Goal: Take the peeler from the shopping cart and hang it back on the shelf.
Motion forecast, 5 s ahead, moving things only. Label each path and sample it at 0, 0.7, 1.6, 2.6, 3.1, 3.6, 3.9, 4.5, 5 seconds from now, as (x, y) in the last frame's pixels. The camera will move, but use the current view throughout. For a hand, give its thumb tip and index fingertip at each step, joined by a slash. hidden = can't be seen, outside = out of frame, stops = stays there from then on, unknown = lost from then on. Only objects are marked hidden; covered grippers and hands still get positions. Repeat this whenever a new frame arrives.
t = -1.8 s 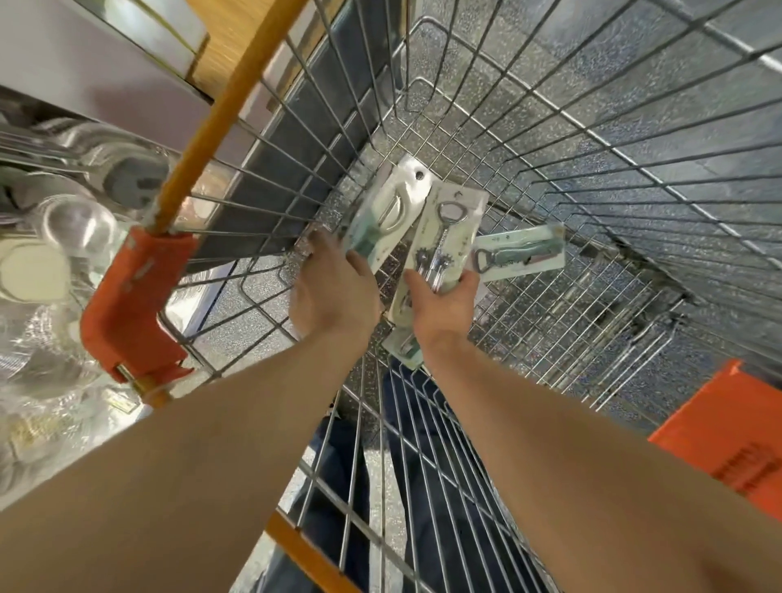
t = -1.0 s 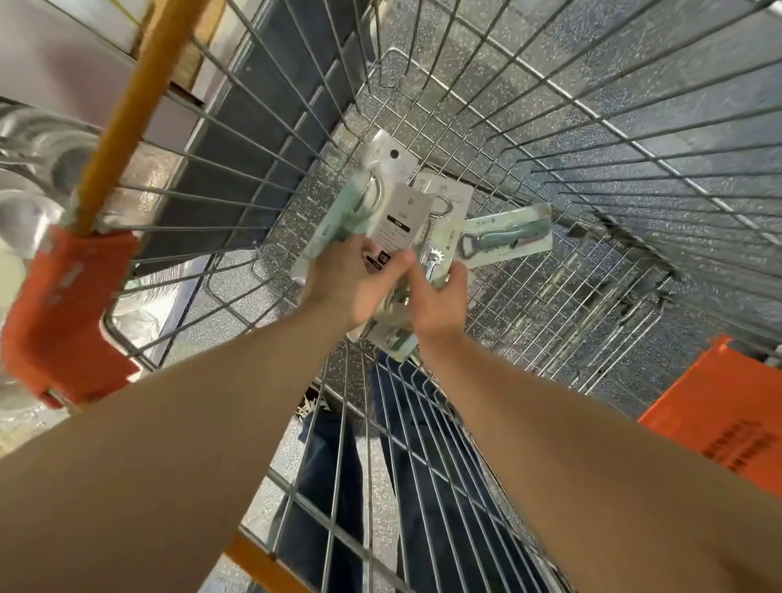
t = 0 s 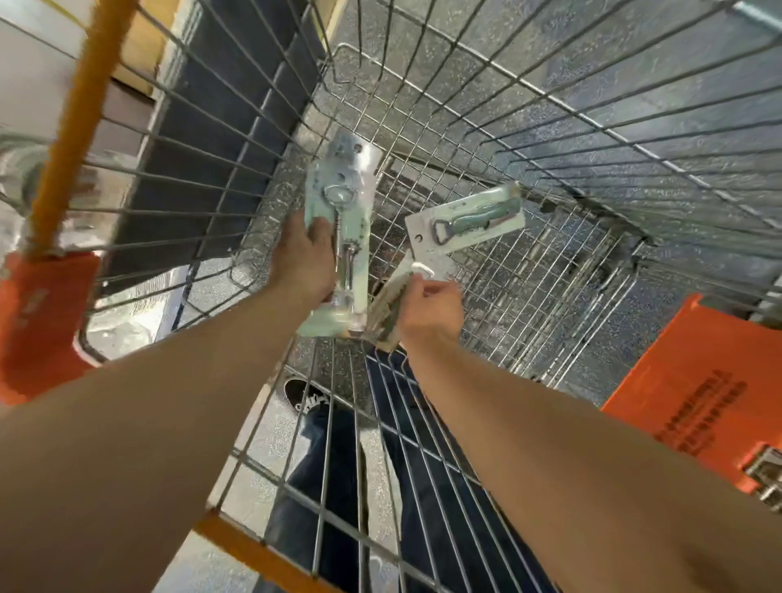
packaged metal corkscrew: (338, 248) (366, 267) hidden hidden hidden hidden hidden hidden hidden
second packaged metal corkscrew: (328, 318) (336, 337) hidden hidden hidden hidden hidden hidden hidden
packaged green bottle opener: (401, 297) (422, 320) hidden hidden hidden hidden hidden hidden hidden
left hand: (319, 214)/(320, 213) (372, 205)/(351, 219) unknown
right hand: (417, 272)/(420, 287) (412, 310)/(441, 318) unknown

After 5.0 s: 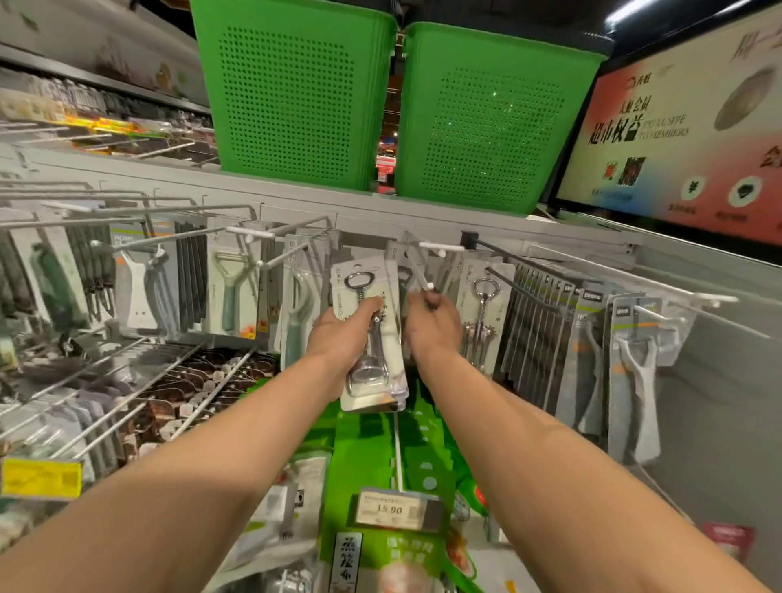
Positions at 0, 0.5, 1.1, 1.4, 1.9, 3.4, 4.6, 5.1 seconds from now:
packaged metal corkscrew: (368, 333) (415, 423) (499, 421) (526, 410) (519, 397) (479, 335) (482, 336) (495, 331)
second packaged metal corkscrew: (393, 340) (458, 413) (566, 406) (560, 419) (555, 408) hidden hidden hidden
left hand: (385, 291)/(343, 305) (443, 381)/(426, 393) (546, 394)/(513, 377) (580, 394)/(544, 367) (573, 387)/(530, 362) (474, 317)/(453, 299) (487, 292)/(455, 297) (491, 323)/(487, 322)
right hand: (416, 291)/(418, 297) (482, 348)/(461, 372) (604, 347)/(574, 362) (562, 341)/(542, 354) (575, 325)/(522, 345) (494, 285)/(500, 310) (501, 291)/(502, 316) (568, 317)/(542, 330)

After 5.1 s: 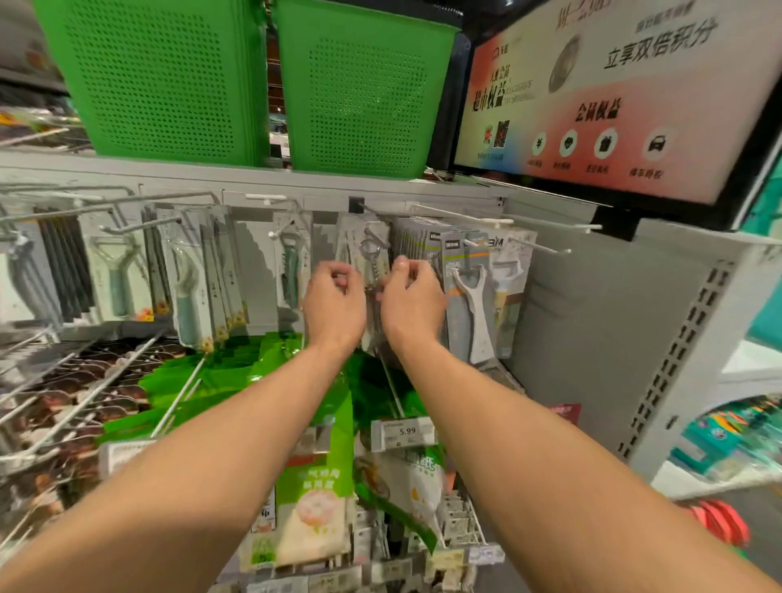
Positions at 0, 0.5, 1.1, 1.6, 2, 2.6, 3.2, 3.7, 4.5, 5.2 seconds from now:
packaged green peeler: hidden hidden hidden outside outside outside outside outside outside (474, 444)
packaged green bottle opener: hidden hidden hidden outside outside outside outside outside outside (546, 464)
left hand: (351, 267)/(349, 268) (447, 292)/(440, 294) (435, 283)/(424, 288) (574, 421)/(567, 427) outside outside outside outside outside (518, 447)/(497, 426)
right hand: (405, 253)/(391, 268) (470, 286)/(488, 293) (475, 291)/(477, 302) (626, 432)/(607, 445) outside outside outside outside outside (568, 423)/(547, 433)

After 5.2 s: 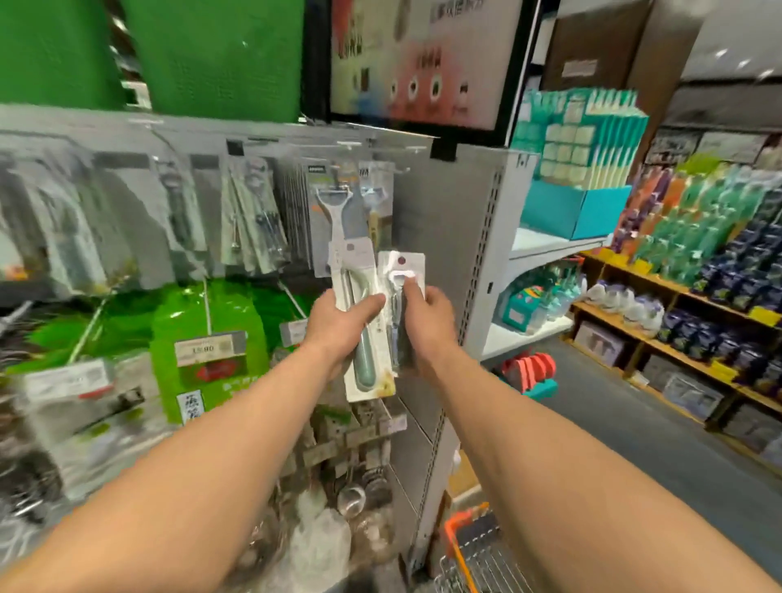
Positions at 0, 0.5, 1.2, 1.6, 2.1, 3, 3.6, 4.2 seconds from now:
packaged green peeler: (360, 320) (264, 271) (137, 242) (146, 243) (147, 225) (71, 258) (36, 255) (53, 237)
packaged green bottle opener: (400, 308) (302, 249) (175, 216) (169, 214) (174, 197) (146, 191) stops
left hand: (382, 302)/(369, 296) (284, 244)/(266, 241) (136, 194)/(99, 206) (141, 203)/(84, 211) (145, 187)/(91, 194) (74, 247)/(50, 235) (33, 226)/outside (25, 217)/(4, 195)
right hand: (408, 277)/(401, 293) (301, 222)/(300, 235) (177, 186)/(189, 195) (170, 185)/(197, 194) (181, 184)/(183, 186) (71, 198)/(68, 217) (37, 196)/(37, 195) (77, 205)/(38, 189)

